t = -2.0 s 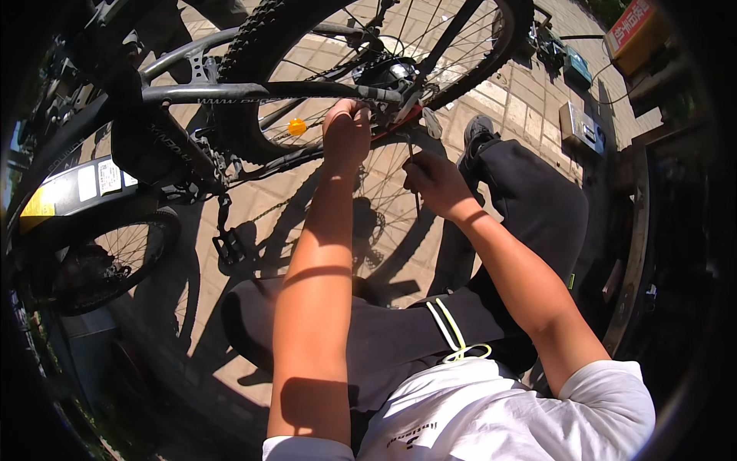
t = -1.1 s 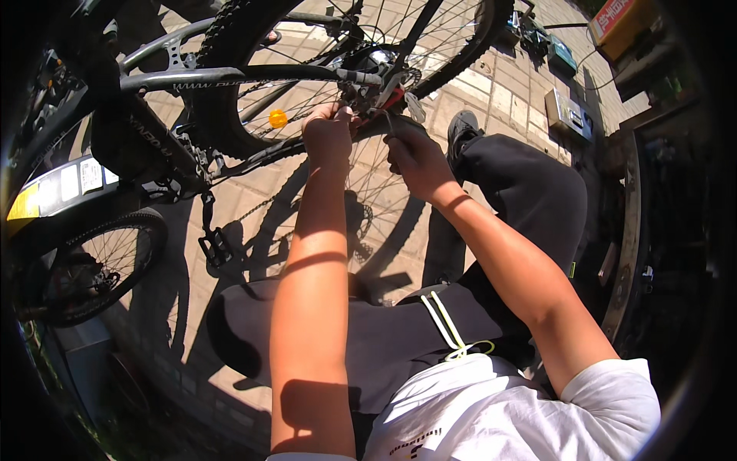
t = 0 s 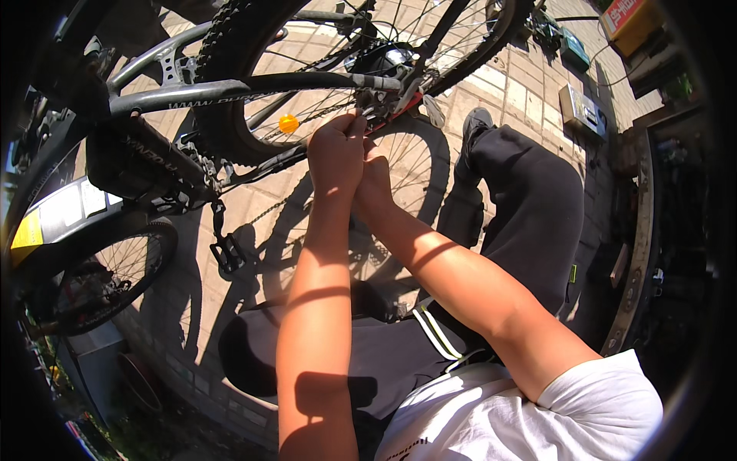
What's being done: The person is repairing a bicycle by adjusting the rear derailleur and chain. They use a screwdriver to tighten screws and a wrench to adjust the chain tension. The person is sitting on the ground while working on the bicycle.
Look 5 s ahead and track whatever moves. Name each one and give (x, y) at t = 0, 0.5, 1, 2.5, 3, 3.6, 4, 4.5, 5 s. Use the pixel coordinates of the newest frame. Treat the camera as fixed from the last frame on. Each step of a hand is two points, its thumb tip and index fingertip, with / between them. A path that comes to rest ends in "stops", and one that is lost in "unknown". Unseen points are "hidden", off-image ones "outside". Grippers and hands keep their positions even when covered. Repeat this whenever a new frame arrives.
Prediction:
left hand: (361, 121)/(357, 119) (361, 112)/(357, 107) (362, 108)/(354, 106) (355, 101)/(355, 106) (357, 105)/(360, 107) (361, 133)/(353, 120) (361, 130)/(358, 125) (365, 119)/(361, 116) (356, 119)/(348, 112)
right hand: (344, 151)/(337, 139) (322, 168)/(314, 159) (336, 150)/(325, 162) (389, 124)/(390, 138) (384, 126)/(382, 133) (381, 132)/(377, 140) (381, 135)/(381, 144) (388, 131)/(394, 139) (403, 126)/(400, 129)

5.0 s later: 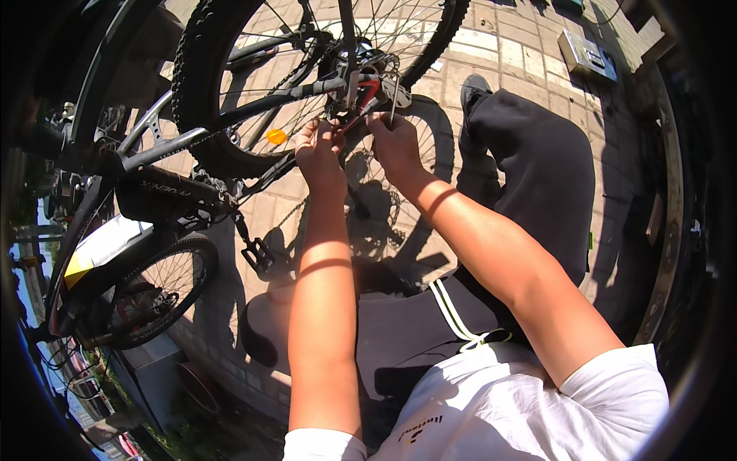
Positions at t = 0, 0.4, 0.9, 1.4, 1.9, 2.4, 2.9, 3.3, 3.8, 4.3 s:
L-shaped metal hex key: (394, 104) (386, 104) (368, 109) (383, 108) (378, 107) (369, 105) stops
left hand: (325, 122)/(319, 117) (339, 119)/(338, 118) (338, 108)/(334, 104) (328, 103)/(329, 108) (310, 109)/(314, 105) (296, 119)/(295, 111) (307, 102)/(308, 97) (296, 103)/(297, 101) (305, 108)/(312, 95) (323, 114)/(321, 107)
right hand: (368, 117)/(367, 120) (362, 121)/(361, 120) (352, 132)/(349, 128) (355, 121)/(356, 121) (349, 123)/(351, 127) (341, 123)/(345, 127) stops

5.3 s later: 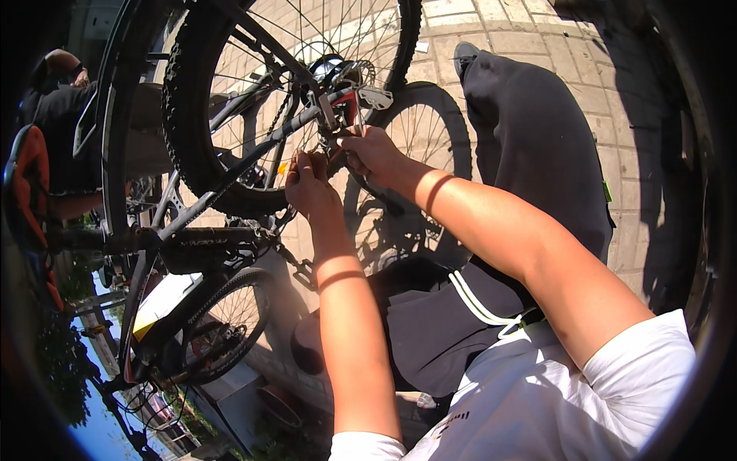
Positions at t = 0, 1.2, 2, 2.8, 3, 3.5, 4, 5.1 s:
L-shaped metal hex key: (360, 120) (386, 123) (377, 122) (376, 130) (354, 122) (381, 107) (374, 116) (389, 104)
left hand: (301, 155)/(301, 151) (335, 136)/(331, 132) (338, 150)/(335, 146) (314, 151)/(320, 151) (312, 142)/(319, 142) (310, 151)/(320, 148) (299, 169)/(309, 170) (426, 179)/(432, 194)
right hand: (340, 140)/(344, 143) (373, 141)/(377, 146) (361, 136)/(370, 143) (358, 150)/(363, 155) (354, 133)/(362, 137) (360, 120)/(366, 128) (355, 129)/(362, 136) (387, 115)/(397, 126)

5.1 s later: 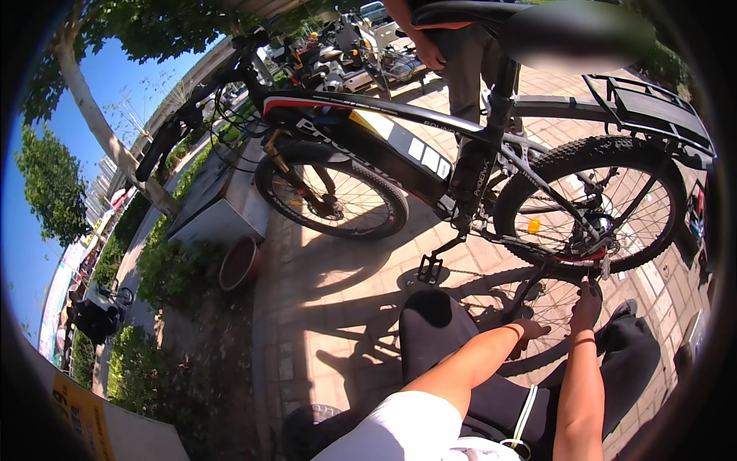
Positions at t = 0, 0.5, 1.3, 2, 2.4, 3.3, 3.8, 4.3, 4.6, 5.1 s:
L-shaped metal hex key: (594, 275) (595, 289) hidden hidden (589, 272) (597, 260) (601, 253) (616, 251) (620, 249) (620, 219)
left hand: (552, 329)/(535, 338) (563, 249)/(562, 245) (570, 246)/(567, 244) (572, 240)/(573, 235) (583, 238)/(583, 248) (579, 247)/(579, 243) (580, 250)/(581, 246) (580, 246)/(580, 242) (567, 247)/(568, 237) (575, 251)/(574, 243)
right hand: (588, 278)/(582, 289) (597, 297)/(594, 302) (560, 260)/(554, 263) (557, 268)/(553, 267) (601, 265)/(594, 271) (606, 260)/(608, 261) (603, 271)/(604, 265) (611, 264)/(609, 260) (612, 265)/(610, 263) (613, 238)/(616, 233)

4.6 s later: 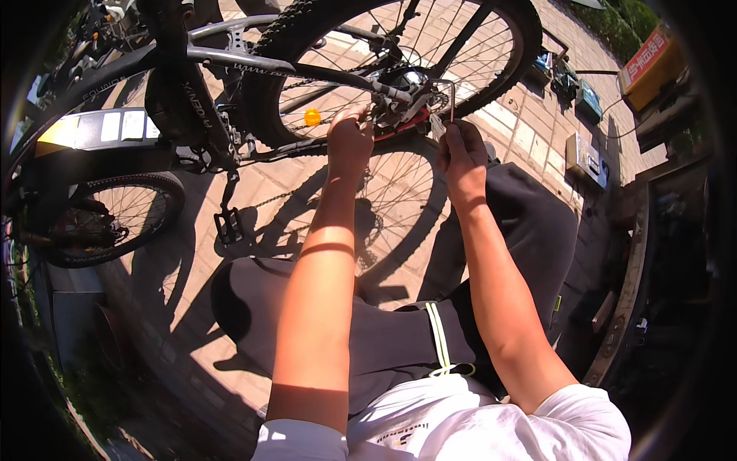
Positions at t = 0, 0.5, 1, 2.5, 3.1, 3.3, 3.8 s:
L-shaped metal hex key: (453, 104) (441, 67) (419, 83) hidden hidden hidden hidden
left hand: (372, 124)/(367, 112) (384, 125)/(380, 115) (385, 120)/(380, 117) (400, 109)/(395, 100) (393, 104)/(390, 101) (391, 104)/(389, 100) (395, 105)/(384, 103)
right hand: (449, 127)/(444, 125) (437, 96)/(440, 87) (409, 90)/(412, 86) (386, 89)/(394, 83) (377, 73)/(399, 79) (376, 79)/(391, 82) (370, 79)/(376, 70)

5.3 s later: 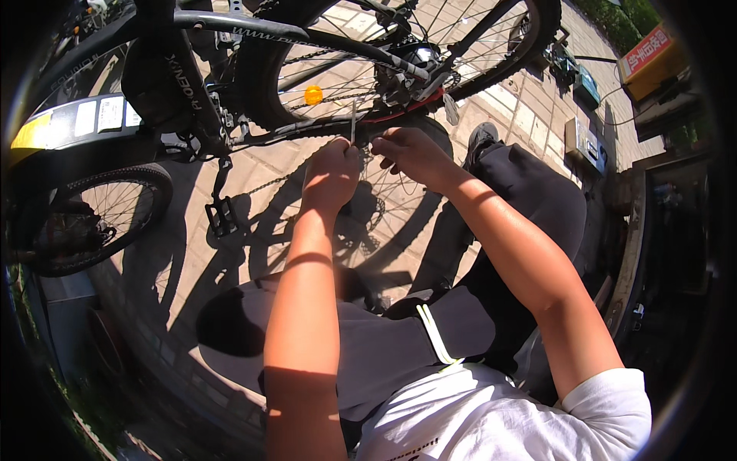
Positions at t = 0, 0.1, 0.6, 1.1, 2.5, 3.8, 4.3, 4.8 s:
left hand: (351, 151)/(349, 158) (356, 150)/(354, 157) (366, 111)/(365, 108) (365, 110)/(366, 106) (348, 101)/(353, 95) (341, 100)/(345, 91) (363, 108)/(366, 102) (368, 109)/(371, 103)
right hand: (375, 141)/(376, 154) (362, 137)/(358, 151) (355, 149)/(358, 140) (344, 149)/(351, 138) (305, 143)/(302, 139) (323, 116)/(301, 139) (323, 158)/(323, 135) (330, 152)/(328, 149)

